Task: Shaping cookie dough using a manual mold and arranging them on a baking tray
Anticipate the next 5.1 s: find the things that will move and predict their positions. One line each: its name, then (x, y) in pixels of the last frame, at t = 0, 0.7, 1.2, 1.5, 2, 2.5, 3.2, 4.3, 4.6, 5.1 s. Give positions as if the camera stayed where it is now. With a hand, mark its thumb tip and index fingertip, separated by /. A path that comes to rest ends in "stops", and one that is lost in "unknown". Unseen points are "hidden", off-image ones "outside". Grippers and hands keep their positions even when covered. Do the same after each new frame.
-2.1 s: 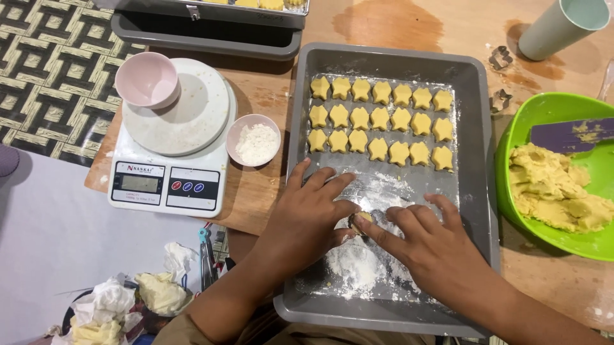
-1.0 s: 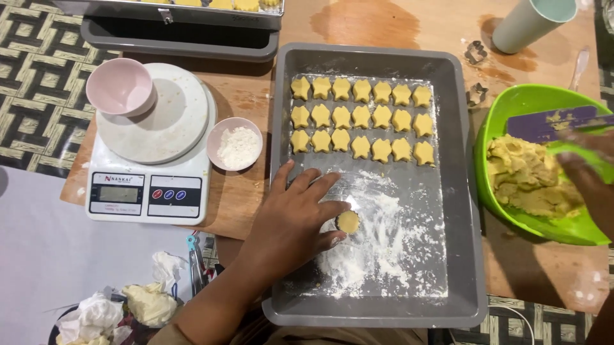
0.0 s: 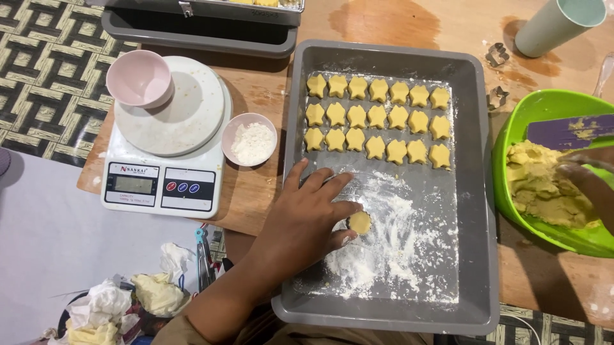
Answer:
left hand: (347, 236)/(354, 208) (344, 234)/(346, 213) (344, 235)/(346, 209) (345, 235)/(345, 211) (343, 237)/(343, 210) (342, 239)/(343, 212) (341, 237)/(342, 197) (342, 235)/(349, 203) (340, 232)/(349, 209) (343, 235)/(350, 209)
right hand: (566, 200)/(558, 169) (380, 232)/(366, 215) (414, 243)/(364, 218) (419, 238)/(357, 212) (412, 248)/(358, 211) (405, 251)/(354, 219) (404, 225)/(353, 217) (417, 245)/(359, 217) (396, 253)/(356, 224) (406, 250)/(358, 224)

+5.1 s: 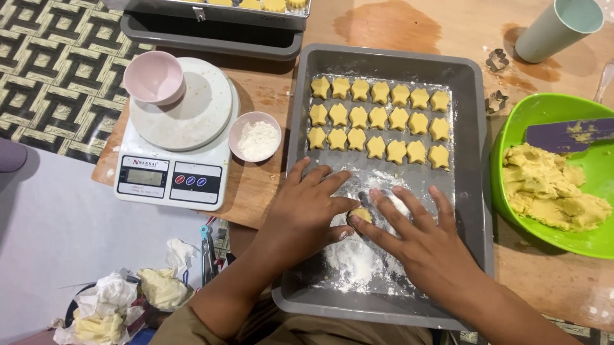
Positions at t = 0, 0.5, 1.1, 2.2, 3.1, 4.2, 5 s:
right hand: (407, 245)/(360, 218) (411, 245)/(364, 208) (407, 249)/(356, 221) (411, 242)/(362, 211) (416, 245)/(360, 211) (415, 233)/(378, 197) (418, 243)/(362, 212)

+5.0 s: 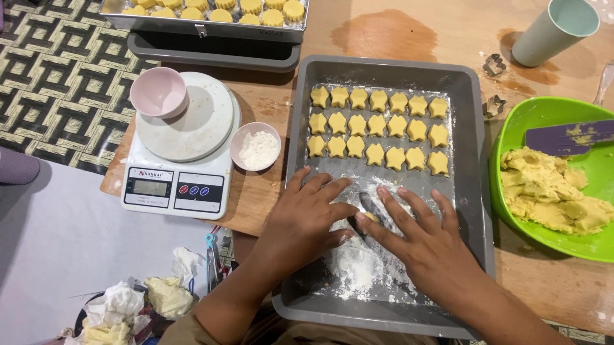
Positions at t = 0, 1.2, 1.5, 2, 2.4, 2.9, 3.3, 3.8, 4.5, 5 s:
small round fluted metal mold filled with dough: (366, 221) (359, 231) stops
left hand: (344, 233)/(349, 211) (349, 232)/(352, 208) (351, 233)/(352, 209) (346, 234)/(348, 210) (350, 236)/(353, 210) (350, 233)/(351, 208) (348, 243)/(357, 200) (344, 243)/(353, 211) (342, 242)/(350, 217) (343, 245)/(350, 218)
right hand: (421, 247)/(364, 217) (410, 231)/(392, 200) (408, 231)/(396, 201) (403, 234)/(391, 204) (403, 245)/(390, 209) (407, 243)/(393, 207) (393, 251)/(384, 206) (383, 253)/(377, 212) (379, 260)/(373, 213) (383, 255)/(381, 220)

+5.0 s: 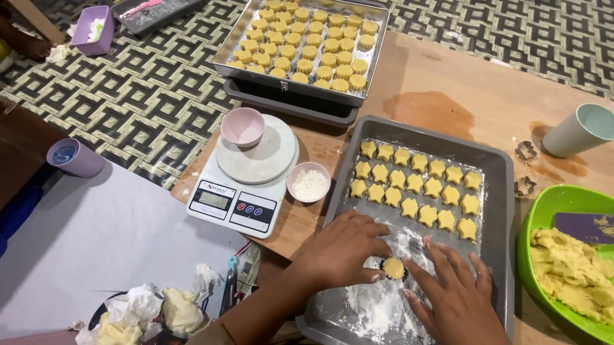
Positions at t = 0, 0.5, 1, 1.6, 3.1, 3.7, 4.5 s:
small round fluted metal mold filled with dough: (392, 268) (394, 271) (394, 273) hidden (429, 222) (395, 260) (397, 260)
left hand: (377, 278)/(385, 255) (387, 276)/(389, 257) (386, 280)/(392, 257) (383, 267)/(393, 250) (374, 267)/(393, 252) (388, 283)/(390, 238) (381, 275)/(404, 241)
right hand: (408, 299)/(410, 263) (422, 296)/(413, 263) (435, 290)/(420, 269) (397, 294)/(389, 273) (451, 224)/(427, 200) (413, 259)/(393, 217) (413, 261)/(398, 213)

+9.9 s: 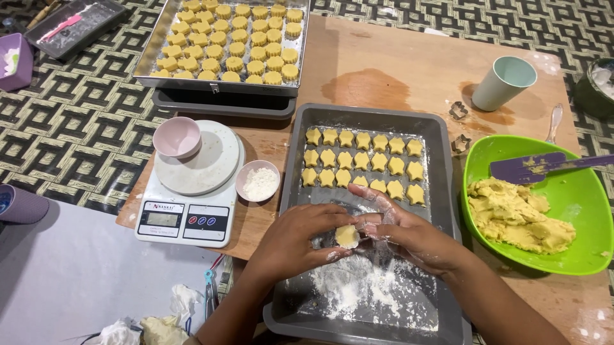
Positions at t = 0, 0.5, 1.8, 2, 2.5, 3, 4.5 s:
right hand: (368, 227)/(361, 189) (370, 229)/(355, 189) (372, 228)/(355, 188) (370, 228)/(356, 188) (365, 232)/(357, 185) (363, 235)/(354, 189) (344, 255)/(341, 191)

